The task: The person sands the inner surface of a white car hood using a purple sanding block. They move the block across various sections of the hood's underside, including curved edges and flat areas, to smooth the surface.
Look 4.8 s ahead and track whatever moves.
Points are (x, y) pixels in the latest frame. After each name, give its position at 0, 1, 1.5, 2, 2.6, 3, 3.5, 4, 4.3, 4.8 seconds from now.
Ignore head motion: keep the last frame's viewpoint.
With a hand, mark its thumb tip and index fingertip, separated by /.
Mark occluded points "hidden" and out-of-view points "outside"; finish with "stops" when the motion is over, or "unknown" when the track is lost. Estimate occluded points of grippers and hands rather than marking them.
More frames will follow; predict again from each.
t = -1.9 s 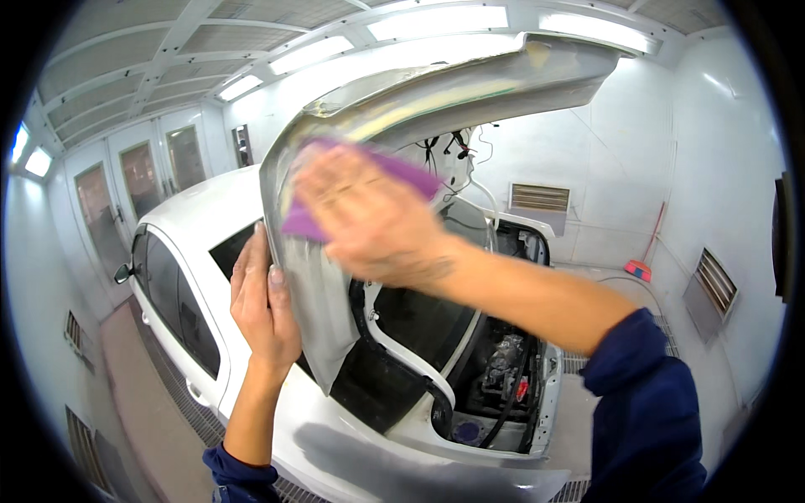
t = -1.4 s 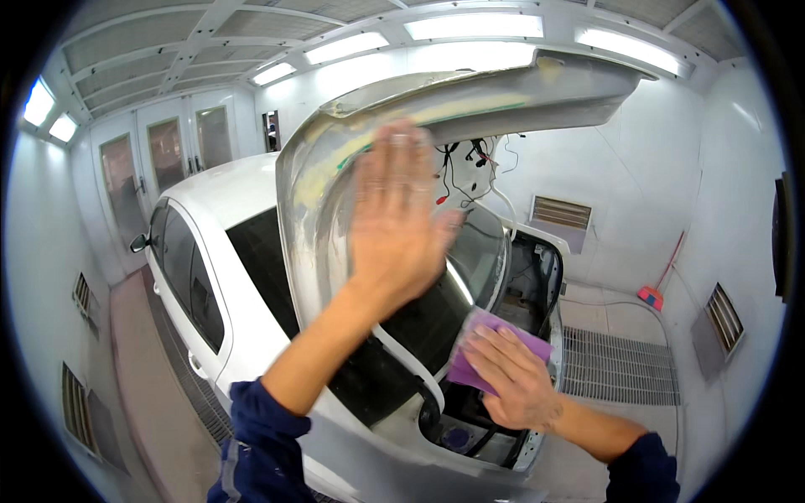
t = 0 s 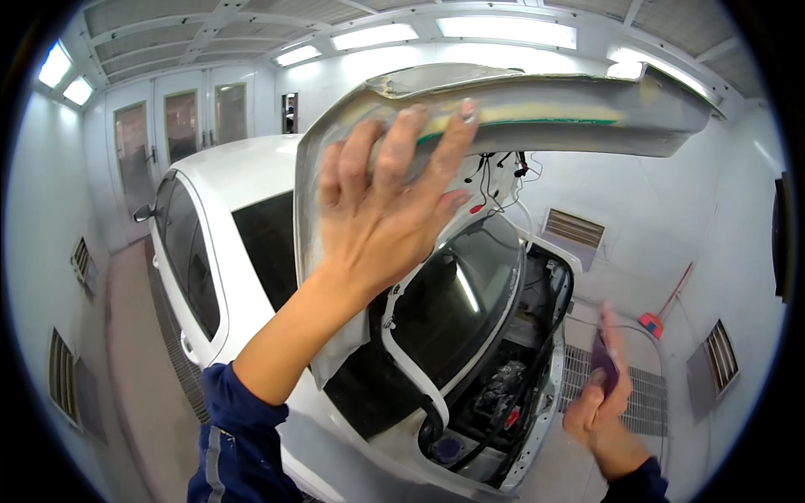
purple sandpaper sheet: (604, 367) (490, 171) (461, 177) (491, 164) (363, 205) (434, 364) (471, 310) (511, 204) (354, 398) outside
left hand: (441, 195)/(456, 125) (305, 183)/(305, 186) (311, 182)/(298, 212) (307, 181)/(294, 218) (307, 195)/(305, 199) (395, 355)/(403, 341) (466, 242)/(504, 252) (301, 270)/(280, 221) (283, 418)/(284, 399) outside
right hand: (587, 371)/(595, 325) (507, 231)/(472, 132) (447, 235)/(445, 144) (470, 232)/(470, 141) (351, 252)/(354, 177) (446, 398)/(502, 310) (455, 343)/(427, 317) (484, 203)/(450, 158) (349, 386)/(319, 333) outside

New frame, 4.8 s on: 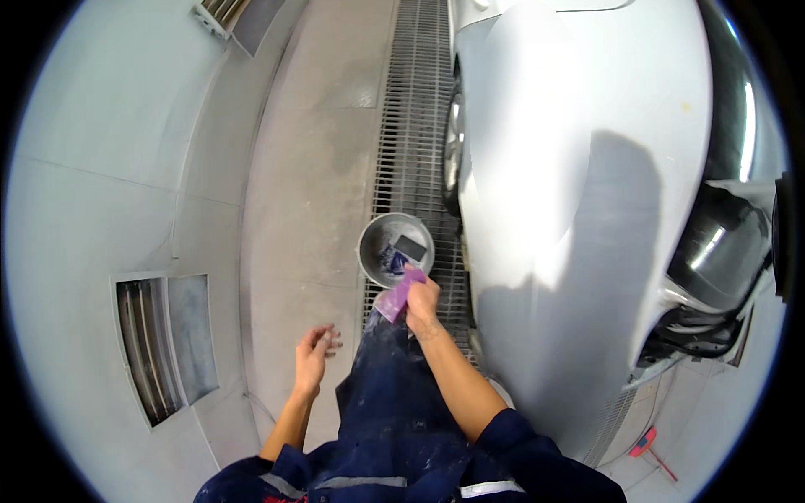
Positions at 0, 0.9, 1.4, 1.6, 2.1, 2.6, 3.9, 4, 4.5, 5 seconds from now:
purple sandpaper sheet: (399, 294) (389, 265) hidden hidden hidden hidden hidden hidden hidden hidden
left hand: (328, 335)/(333, 327) (291, 287)/(301, 283) (537, 340)/(567, 308) (595, 342)/(624, 319) (591, 342)/(609, 318) (588, 341)/(606, 318) (584, 347)/(603, 324) (585, 349)/(604, 325) (577, 350)/(598, 328) (576, 350)/(597, 329)
right hand: (409, 281)/(406, 264) (398, 262)/(398, 256) unknown

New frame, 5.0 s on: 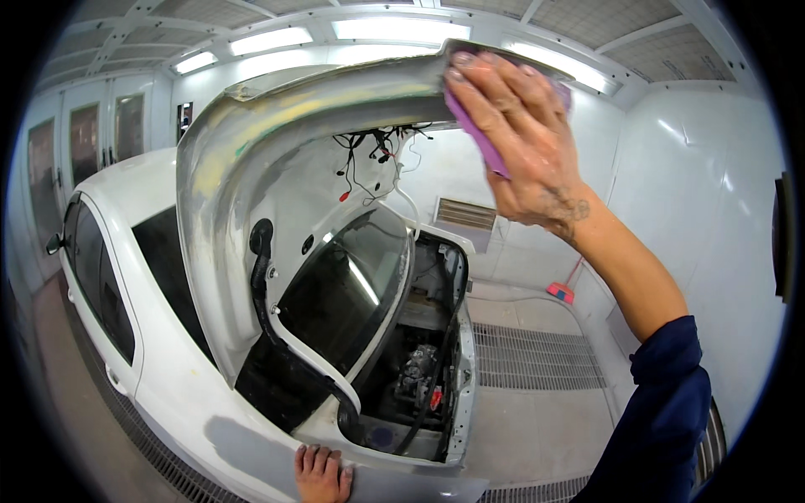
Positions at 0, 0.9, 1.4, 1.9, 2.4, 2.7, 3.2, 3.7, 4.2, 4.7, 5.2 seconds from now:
purple sandpaper sheet: (497, 111) (529, 110) (481, 110) (523, 114) (488, 97) (384, 93) (330, 106) (322, 97) (398, 88) (408, 98) (409, 96)
left hand: (347, 483)/(334, 466) (348, 482)/(334, 468) (350, 481)/(337, 467) (348, 482)/(336, 467) (351, 481)/(337, 466) (354, 481)/(341, 466) (210, 252)/(185, 213) (203, 157)/(205, 179) (202, 158)/(202, 185) (198, 161)/(200, 180) (196, 162)/(197, 174)
right hand: (487, 148)/(460, 82) (520, 142)/(493, 87) (501, 138)/(448, 96) (508, 142)/(477, 93) (468, 121)/(451, 54) (357, 126)/(330, 62) (329, 152)/(289, 83) (327, 137)/(290, 58) (371, 125)/(346, 53) (360, 142)/(347, 42) (356, 129)/(373, 27)

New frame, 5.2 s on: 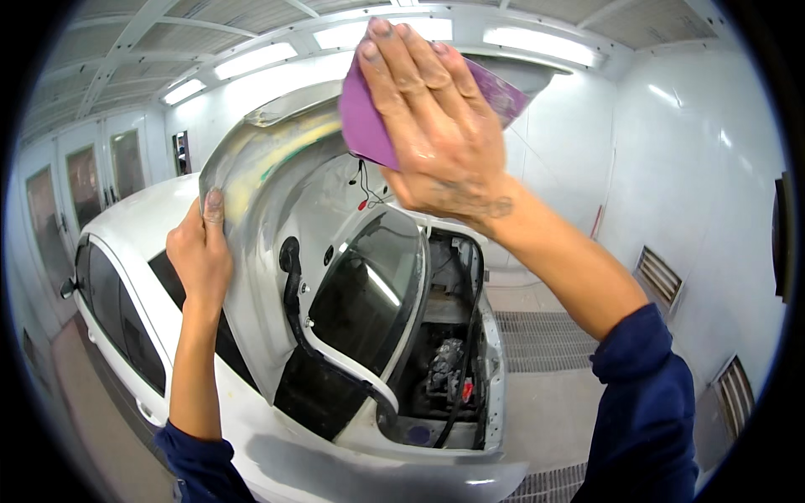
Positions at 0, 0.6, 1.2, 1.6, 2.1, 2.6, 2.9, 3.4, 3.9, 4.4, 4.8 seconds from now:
purple sandpaper sheet: (418, 107) (442, 102) (484, 110) (436, 129) (346, 164) (299, 177) (303, 178) (308, 169) (336, 165) (288, 170) (307, 165)
left hand: (214, 191)/(215, 201) (206, 195)/(206, 212) (211, 190)/(212, 210) (209, 190)/(211, 214) (210, 187)/(211, 218) (212, 188)/(215, 214) (211, 190)/(216, 215) (210, 192)/(213, 221) stops
right hand: (370, 143)/(377, 46) (441, 125)/(407, 78) (463, 129)/(447, 76) (407, 164)/(386, 115) (333, 211)/(284, 155) (288, 218)/(248, 164) (301, 202)/(257, 158) (302, 192)/(274, 144) (321, 201)/(296, 147) (299, 206)/(262, 154) (299, 209)/(267, 149)

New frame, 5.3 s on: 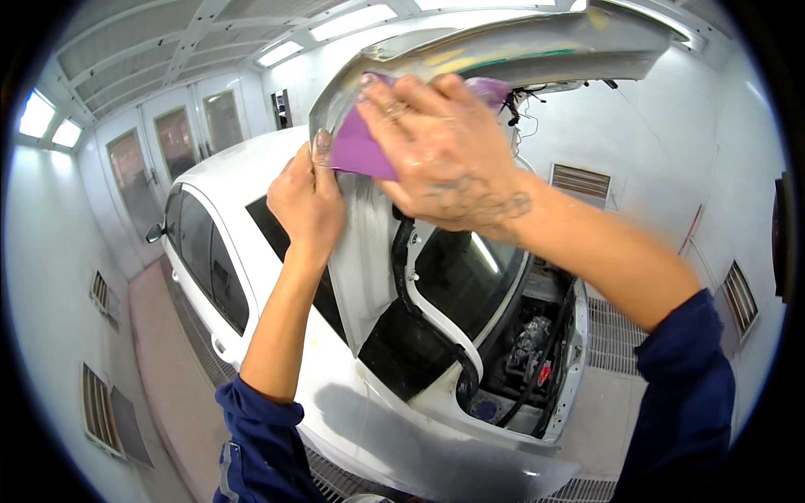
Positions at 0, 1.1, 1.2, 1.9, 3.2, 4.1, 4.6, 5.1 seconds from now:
purple sandpaper sheet: (396, 123) (521, 366) (520, 362) (334, 150) (369, 129) (333, 173) (463, 57) (487, 59)
left hand: (321, 139)/(325, 160) (396, 217)/(351, 166) (397, 226)/(351, 177) (325, 288)/(323, 267) (306, 303)/(307, 300) (315, 306)/(313, 287) (309, 290)/(302, 305) (310, 284)/(298, 305)
right hand: (386, 170)/(371, 105) (522, 384)/(507, 353) (518, 382)/(505, 349) (304, 192)/(334, 123) (326, 180)/(376, 101) (289, 198)/(353, 137) (392, 64)/(495, 44) (423, 69)/(509, 44)

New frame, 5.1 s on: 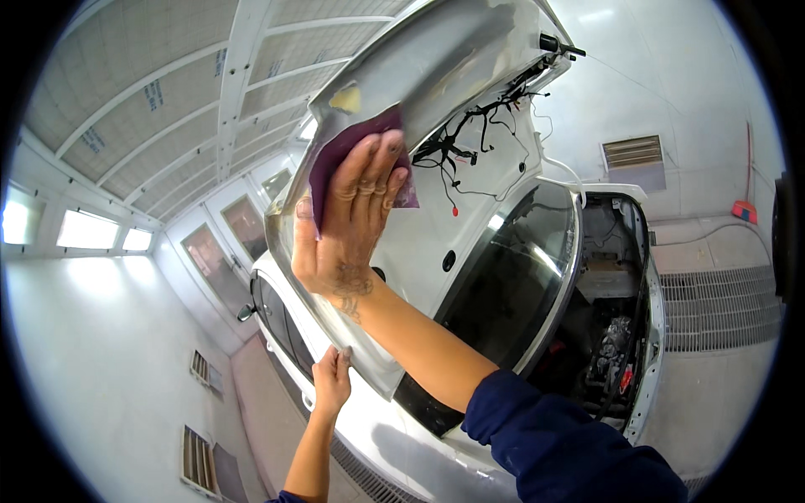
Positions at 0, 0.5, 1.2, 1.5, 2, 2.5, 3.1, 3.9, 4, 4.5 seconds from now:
purple sandpaper sheet: (355, 166) (338, 201) (322, 255) (403, 380) (424, 429) (323, 290) (317, 234) (298, 222) (310, 219) (321, 221)
left hand: (346, 349)/(341, 365) (346, 347)/(340, 364) (343, 347)/(338, 349) (317, 254)/(224, 211) (330, 221)/(238, 175) (319, 284)/(315, 277) (320, 213)/(311, 225) (321, 188)/(300, 206) (318, 191)/(305, 209) (332, 187)/(313, 203)
right hand: (309, 206)/(365, 139) (317, 218)/(353, 156) (313, 286)/(321, 233) (385, 401)/(379, 348) (429, 444)/(409, 435) (390, 441)/(386, 371) (463, 502)/(442, 485) outside stops

